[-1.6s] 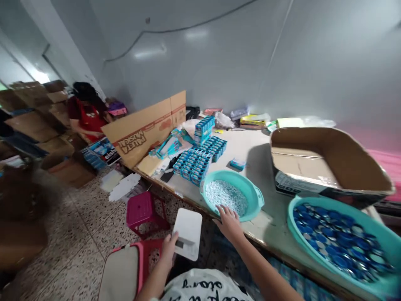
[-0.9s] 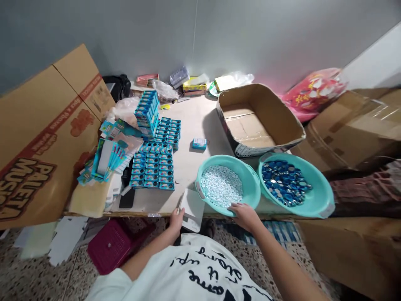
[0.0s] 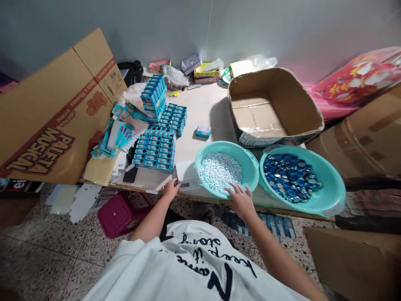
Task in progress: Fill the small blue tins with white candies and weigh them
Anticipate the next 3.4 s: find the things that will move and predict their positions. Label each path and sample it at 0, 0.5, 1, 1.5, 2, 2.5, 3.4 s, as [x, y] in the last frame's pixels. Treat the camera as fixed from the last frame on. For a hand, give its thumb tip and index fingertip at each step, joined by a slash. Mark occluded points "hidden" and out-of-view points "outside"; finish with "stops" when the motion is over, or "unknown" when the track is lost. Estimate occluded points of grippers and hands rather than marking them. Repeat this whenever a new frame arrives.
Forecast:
left hand: [179, 182]/[176, 180] [174, 180]/[173, 180] [159, 160]/[160, 159] [164, 170]/[169, 166] [162, 169]/[168, 167] stops
right hand: [231, 197]/[224, 190] [215, 238]/[216, 229] [222, 240]/[218, 238] [185, 192]/[182, 183] [184, 189]/[184, 184] [198, 204]/[195, 199] unknown

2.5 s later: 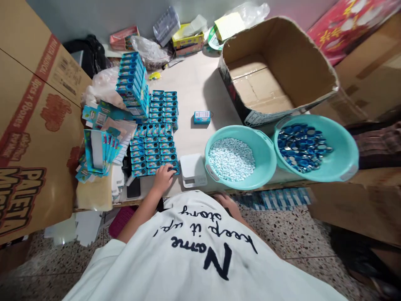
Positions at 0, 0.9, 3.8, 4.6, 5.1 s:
small blue tin: hidden [174, 171] [193, 166] [211, 159] [205, 158]
left hand: [170, 176]/[176, 173] [171, 176]/[175, 176] [169, 167]/[169, 159] [203, 164]/[213, 158] [200, 162]/[209, 155]

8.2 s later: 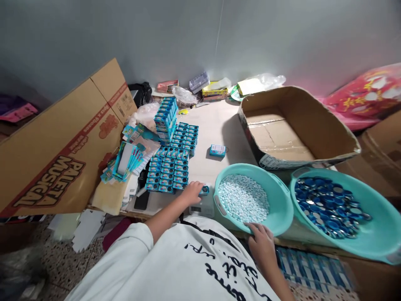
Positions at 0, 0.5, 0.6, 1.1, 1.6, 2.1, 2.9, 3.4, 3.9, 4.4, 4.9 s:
bunch of small blue tins: [154, 178] [154, 178] [154, 178] [153, 177] [153, 179] [152, 181] [152, 188] [153, 189] [153, 189] [152, 191] [153, 185]
left hand: [203, 197]/[205, 186] [155, 181]/[160, 175] [149, 181]/[153, 176] [156, 184]/[156, 176] [154, 186]/[155, 178] [149, 189]/[154, 181] [146, 197]/[152, 187] [150, 200]/[154, 190] [150, 200]/[153, 190] [145, 204]/[148, 193] [142, 190]/[142, 180]
right hand: [252, 235]/[242, 224] [251, 235]/[243, 224] [251, 235]/[242, 224] [250, 235]/[242, 224] [251, 234]/[242, 224] [250, 235]/[242, 224] [250, 234]/[242, 224] [248, 223]/[243, 213] [164, 213]/[163, 215] [164, 215]/[163, 217] [242, 213]/[234, 206]

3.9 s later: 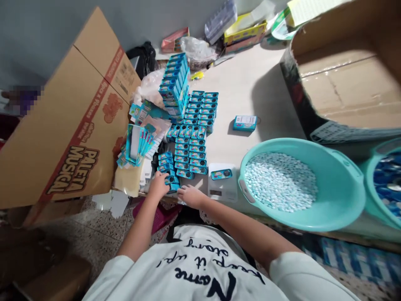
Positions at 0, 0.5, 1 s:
left hand: [166, 185]/[168, 175] [161, 189]/[163, 178] [152, 180]/[152, 168]
right hand: [181, 198]/[180, 200] [181, 199]/[181, 201] [282, 207]/[270, 196]

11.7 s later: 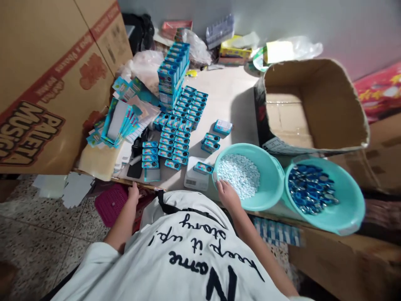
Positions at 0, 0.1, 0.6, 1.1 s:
left hand: [139, 181]/[137, 182] [139, 180]/[137, 182] [142, 182]/[140, 185] [189, 171]/[187, 155]
right hand: [218, 181]/[215, 181] [216, 180]/[214, 183] [213, 178]/[218, 168] [214, 175]/[215, 166]

